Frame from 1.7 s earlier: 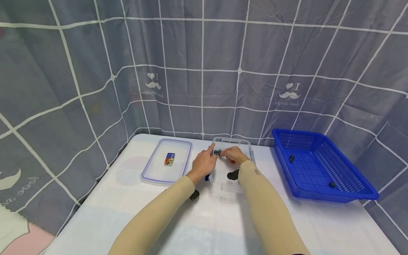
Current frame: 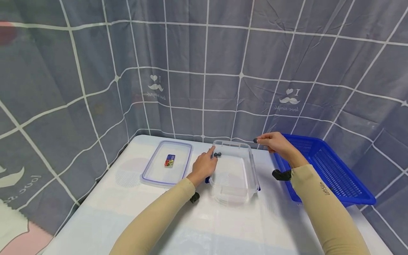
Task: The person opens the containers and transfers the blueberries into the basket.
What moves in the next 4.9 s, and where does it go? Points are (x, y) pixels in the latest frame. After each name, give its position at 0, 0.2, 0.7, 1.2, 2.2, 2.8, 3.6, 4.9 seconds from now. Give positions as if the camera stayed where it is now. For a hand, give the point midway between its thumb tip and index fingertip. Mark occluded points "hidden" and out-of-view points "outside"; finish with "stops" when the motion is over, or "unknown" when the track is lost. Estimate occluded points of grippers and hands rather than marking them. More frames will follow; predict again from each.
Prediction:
dark blueberry: (256, 140) (266, 142) (286, 147) (295, 153) (293, 170) stops
right hand: (255, 141) (266, 141) (286, 145) (295, 154) (296, 162) (274, 144) (241, 143) (219, 151)

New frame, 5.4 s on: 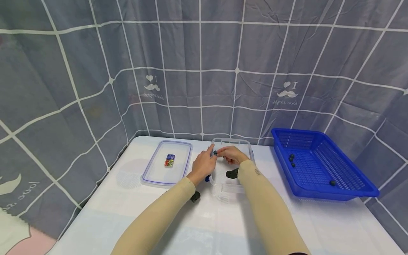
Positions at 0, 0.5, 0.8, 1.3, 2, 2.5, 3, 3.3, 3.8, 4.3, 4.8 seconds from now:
dark blueberry: hidden hidden hidden hidden hidden hidden (220, 148) (223, 144) (236, 136) (262, 134) (285, 141)
right hand: (215, 154) (214, 155) (214, 155) (214, 157) (214, 157) (215, 155) (218, 149) (221, 145) (236, 135) (263, 133) (285, 141)

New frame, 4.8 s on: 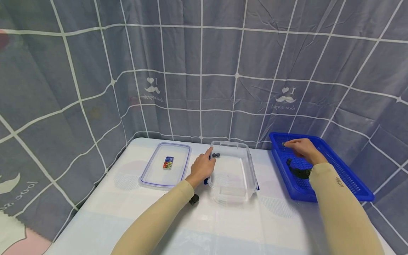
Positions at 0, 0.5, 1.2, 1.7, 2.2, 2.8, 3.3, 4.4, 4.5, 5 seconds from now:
dark blueberry: (283, 145) (293, 153) hidden hidden hidden hidden hidden hidden hidden hidden
right hand: (283, 145) (293, 155) (275, 146) (255, 142) (234, 144) (218, 148) (217, 152) (217, 157) stops

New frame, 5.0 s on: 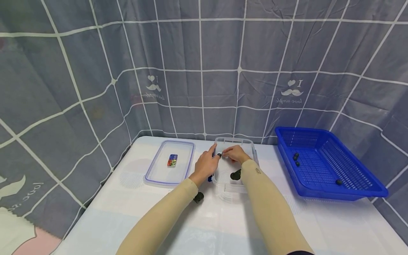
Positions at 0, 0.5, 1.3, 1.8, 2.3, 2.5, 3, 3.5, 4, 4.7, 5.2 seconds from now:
dark blueberry: (223, 154) (224, 154) (229, 141) (245, 136) (268, 134) (277, 136) (295, 146) (300, 154) hidden hidden hidden
right hand: (221, 155) (221, 153) (226, 141) (243, 135) (267, 136) (276, 138) (295, 146) (299, 156) (294, 151) (267, 135) (244, 136)

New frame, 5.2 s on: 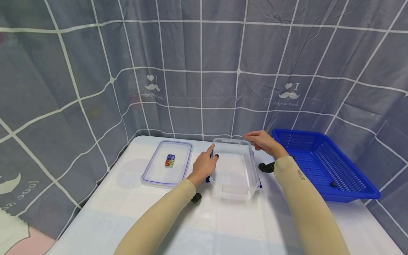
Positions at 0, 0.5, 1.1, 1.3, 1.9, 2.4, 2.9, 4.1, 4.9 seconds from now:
dark blueberry: (217, 156) (217, 156) (217, 156) (217, 156) (217, 156) (217, 155) (218, 155) (220, 147) (244, 136)
right hand: (242, 138) (225, 141) (218, 149) (217, 151) (214, 154) (215, 156) (216, 157) (218, 147) (242, 137)

